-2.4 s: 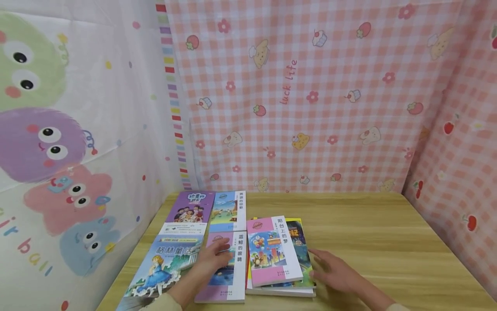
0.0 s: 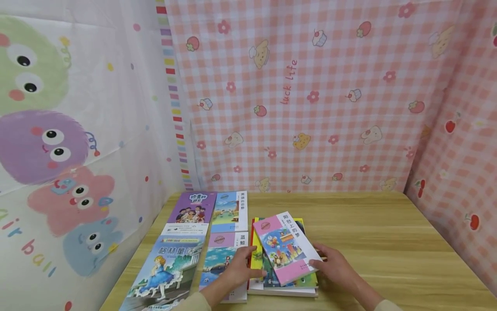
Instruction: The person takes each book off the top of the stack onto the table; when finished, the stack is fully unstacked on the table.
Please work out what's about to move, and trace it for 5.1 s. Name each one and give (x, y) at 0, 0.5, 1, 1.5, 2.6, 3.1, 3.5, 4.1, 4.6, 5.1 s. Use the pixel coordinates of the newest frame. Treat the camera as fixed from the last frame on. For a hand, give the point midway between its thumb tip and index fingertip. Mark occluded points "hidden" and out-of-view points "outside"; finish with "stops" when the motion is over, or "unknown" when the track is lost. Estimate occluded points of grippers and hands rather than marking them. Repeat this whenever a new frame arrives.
pink and white illustrated book: (287, 248) (294, 251) (299, 241) (320, 213) hidden (320, 211) stops
dark green adventure comic book: (269, 273) (269, 273) (269, 273) (269, 273) (269, 273) (269, 273) (269, 273) (269, 273) (269, 273) (285, 252)
right hand: (307, 249) (313, 252) (317, 243) (334, 220) unknown

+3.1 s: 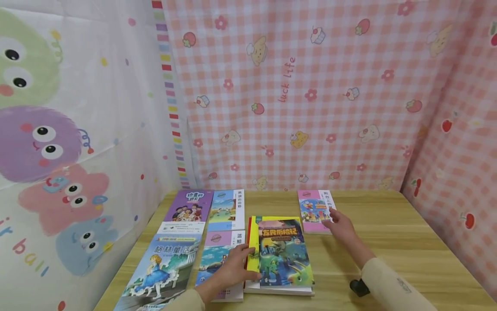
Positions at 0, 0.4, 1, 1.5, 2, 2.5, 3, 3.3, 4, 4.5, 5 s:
dark green adventure comic book: (283, 251) (283, 251) (283, 251) (283, 251) (284, 251) (285, 251) (285, 251) (286, 251) (292, 252) (294, 252) (300, 243)
right hand: (322, 213) (310, 222) (307, 239) (304, 252) (302, 255) (305, 253) (303, 255) (302, 255) (309, 254) (311, 251) (316, 242)

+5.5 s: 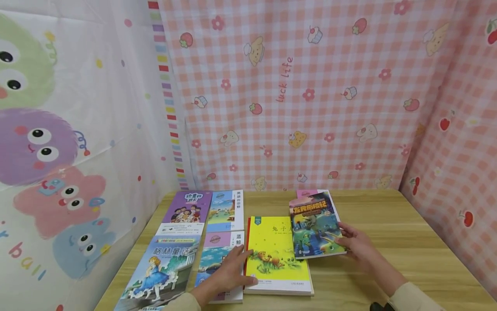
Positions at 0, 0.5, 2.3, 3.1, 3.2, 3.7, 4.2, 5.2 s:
dark green adventure comic book: (317, 225) (337, 215) hidden (359, 211) stops
right hand: (331, 227) (350, 218) unknown

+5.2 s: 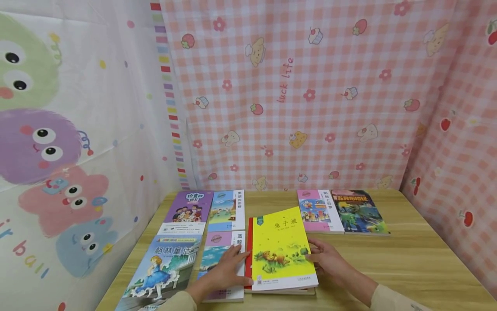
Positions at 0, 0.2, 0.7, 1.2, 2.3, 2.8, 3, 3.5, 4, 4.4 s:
yellow book: (283, 249) (283, 249) (292, 253) (308, 251) hidden hidden hidden (350, 265) stops
right hand: (302, 243) (303, 243) (311, 245) (326, 246) unknown

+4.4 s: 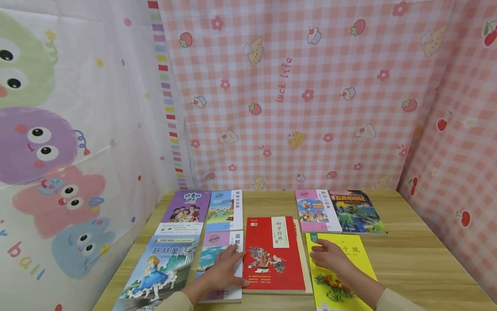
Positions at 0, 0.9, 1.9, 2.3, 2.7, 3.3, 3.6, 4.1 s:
right hand: (308, 243) (296, 245) (297, 244) (297, 241) (291, 241) stops

